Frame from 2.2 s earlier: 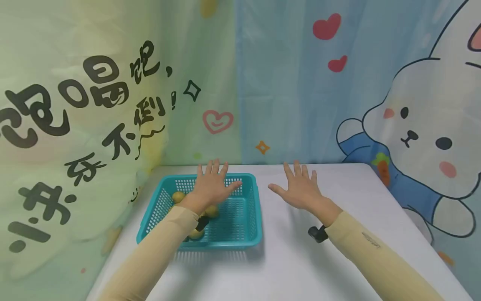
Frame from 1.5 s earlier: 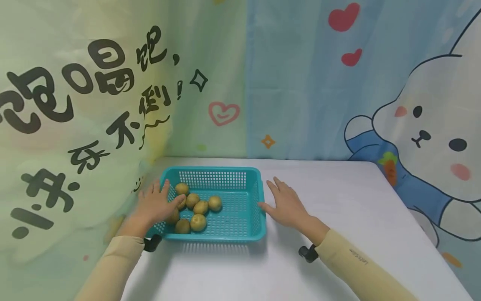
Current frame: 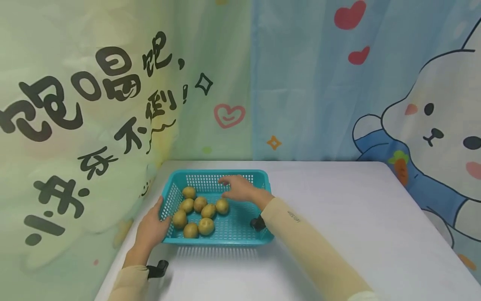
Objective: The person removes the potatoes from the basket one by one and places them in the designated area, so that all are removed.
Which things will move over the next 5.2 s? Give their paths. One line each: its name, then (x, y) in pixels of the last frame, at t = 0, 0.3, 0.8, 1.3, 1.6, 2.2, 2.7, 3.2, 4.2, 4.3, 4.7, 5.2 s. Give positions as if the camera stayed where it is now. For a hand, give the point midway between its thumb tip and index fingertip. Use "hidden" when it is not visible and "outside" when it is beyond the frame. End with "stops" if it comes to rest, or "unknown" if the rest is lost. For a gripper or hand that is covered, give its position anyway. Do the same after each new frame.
small yellow potato: (222, 206) (222, 206) (221, 205) (221, 207) (221, 207) (240, 185) (265, 177) (283, 187) (286, 202) (285, 201) stops
right hand: (227, 188) (228, 193) (226, 205) (225, 207) (225, 206) (241, 186) (267, 177) (285, 185) (288, 198) stops

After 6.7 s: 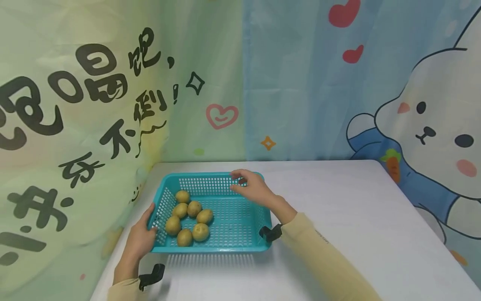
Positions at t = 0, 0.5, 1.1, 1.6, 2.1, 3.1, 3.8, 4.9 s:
oval yellow potato: (204, 217) (204, 217) (205, 219) (207, 220) (210, 222) (222, 204) (269, 186) (299, 202)
right hand: (236, 180) (218, 201) (213, 216) (213, 218) (216, 221) (223, 205) (270, 186) (299, 199)

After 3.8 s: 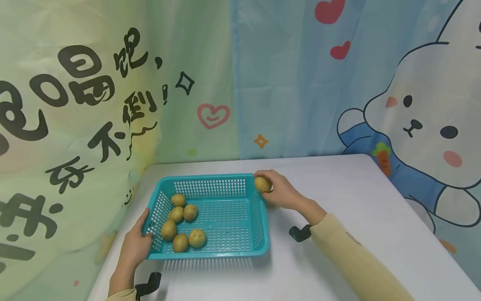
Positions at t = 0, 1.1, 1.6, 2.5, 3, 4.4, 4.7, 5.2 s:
oval yellow potato: (262, 184) (293, 198) stops
right hand: (264, 184) (293, 196) (292, 196) (297, 198) (309, 192) (214, 192) (202, 208) (198, 225)

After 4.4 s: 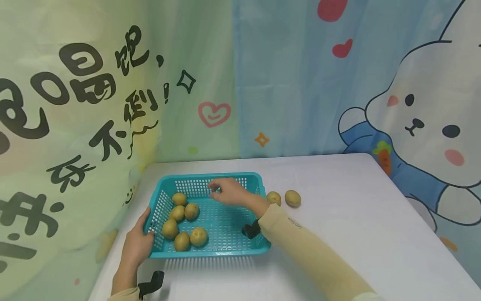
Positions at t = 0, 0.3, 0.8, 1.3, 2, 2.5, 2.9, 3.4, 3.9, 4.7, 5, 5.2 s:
round yellow potato: (198, 237) (198, 237) (198, 237) (198, 237) (209, 235) (213, 219) (225, 203) (242, 187) (268, 184) (305, 188) (311, 193) (312, 197)
right hand: (215, 191) (203, 207) (200, 224) (203, 234) (216, 237) (217, 221) (225, 205) (243, 189) (269, 184) (305, 187) (310, 190) (312, 193)

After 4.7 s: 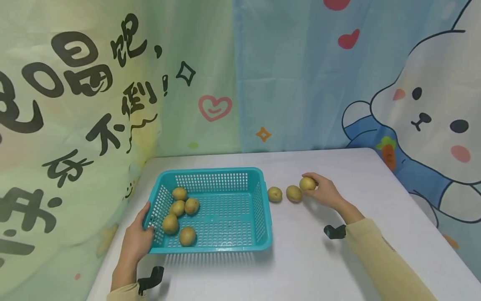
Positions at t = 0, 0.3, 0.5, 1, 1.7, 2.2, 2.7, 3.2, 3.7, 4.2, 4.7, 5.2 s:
round yellow potato: (307, 184) (313, 190) stops
right hand: (307, 183) (312, 186) (314, 189) (314, 191) (314, 190) (317, 191) (327, 186) (314, 171) (270, 157) (217, 193) (203, 217) (195, 226)

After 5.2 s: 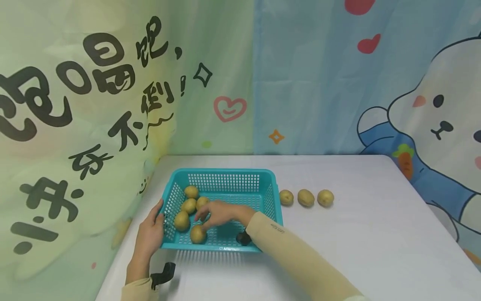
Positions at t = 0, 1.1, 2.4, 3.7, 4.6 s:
round brownish potato: (198, 234) (208, 236) (220, 209) (232, 192) (283, 185)
right hand: (205, 224) (214, 236) (223, 211) (234, 194) (284, 184)

